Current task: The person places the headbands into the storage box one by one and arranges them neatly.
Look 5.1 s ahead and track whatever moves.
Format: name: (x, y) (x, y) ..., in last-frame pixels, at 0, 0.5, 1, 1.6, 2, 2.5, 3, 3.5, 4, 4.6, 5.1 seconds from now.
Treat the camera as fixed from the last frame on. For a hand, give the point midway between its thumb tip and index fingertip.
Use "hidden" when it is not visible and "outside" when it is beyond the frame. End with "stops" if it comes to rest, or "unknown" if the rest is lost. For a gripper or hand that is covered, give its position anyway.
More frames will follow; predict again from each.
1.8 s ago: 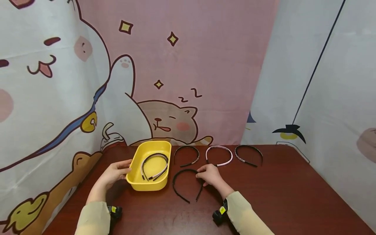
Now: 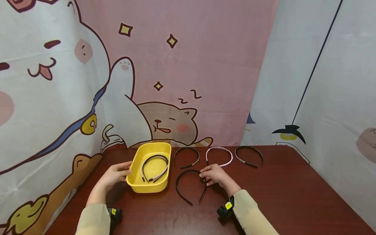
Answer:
plain black headband: (191, 187) (192, 187) (193, 182) (196, 168) (196, 160) (195, 156) (192, 152) (185, 150) (182, 150) (175, 148) (168, 147)
right hand: (204, 175) (205, 175) (206, 171) (210, 159) (211, 151) (211, 147) (206, 144) (201, 143) (197, 143) (190, 140) (183, 139)

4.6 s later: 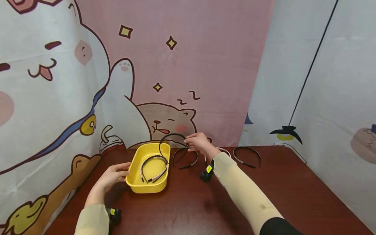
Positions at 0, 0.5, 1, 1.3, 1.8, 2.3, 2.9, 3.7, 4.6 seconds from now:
plain black headband: (174, 148) (167, 147) (163, 149) (161, 149) (158, 152) (155, 155) (153, 158) (152, 159) (152, 161)
right hand: (189, 140) (182, 140) (178, 142) (176, 142) (173, 145) (170, 149) (169, 152) (168, 153) (165, 153)

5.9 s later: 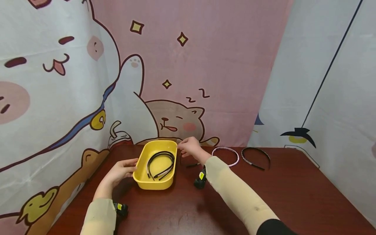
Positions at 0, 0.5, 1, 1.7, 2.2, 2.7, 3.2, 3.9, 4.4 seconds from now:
right hand: (182, 147) (205, 144) (233, 139) (258, 138) (274, 146) (275, 152) (271, 156) (270, 159) (268, 159)

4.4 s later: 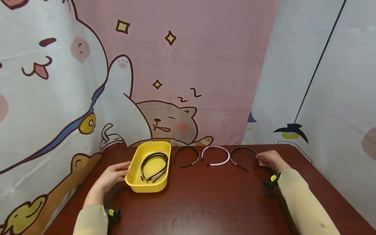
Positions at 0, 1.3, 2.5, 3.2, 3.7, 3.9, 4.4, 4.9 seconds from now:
black headband with silver trim: (244, 158) (243, 162) (244, 165) (242, 167) (243, 168) (242, 168) (242, 167) (243, 164)

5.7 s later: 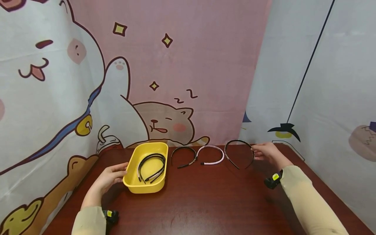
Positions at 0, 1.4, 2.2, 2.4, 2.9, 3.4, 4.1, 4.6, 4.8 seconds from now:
black headband with silver trim: (239, 154) (224, 152) (212, 152) (209, 152) (200, 153) (192, 150) (177, 149) (168, 151) (165, 152)
right hand: (256, 148) (241, 146) (229, 146) (226, 146) (217, 147) (209, 144) (193, 143) (184, 145) (181, 145)

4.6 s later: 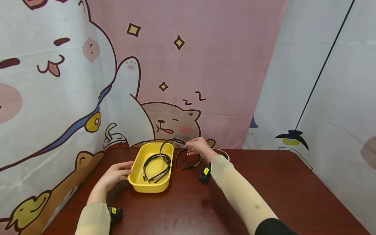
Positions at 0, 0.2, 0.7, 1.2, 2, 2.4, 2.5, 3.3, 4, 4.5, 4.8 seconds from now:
black headband with silver trim: (174, 152) (170, 152) (162, 153) (158, 155) (155, 158) (155, 161) (155, 162) (157, 168) stops
right hand: (190, 146) (187, 146) (179, 147) (174, 151) (169, 153) (170, 154) (170, 155) (185, 150) (218, 150) (236, 155) (235, 157)

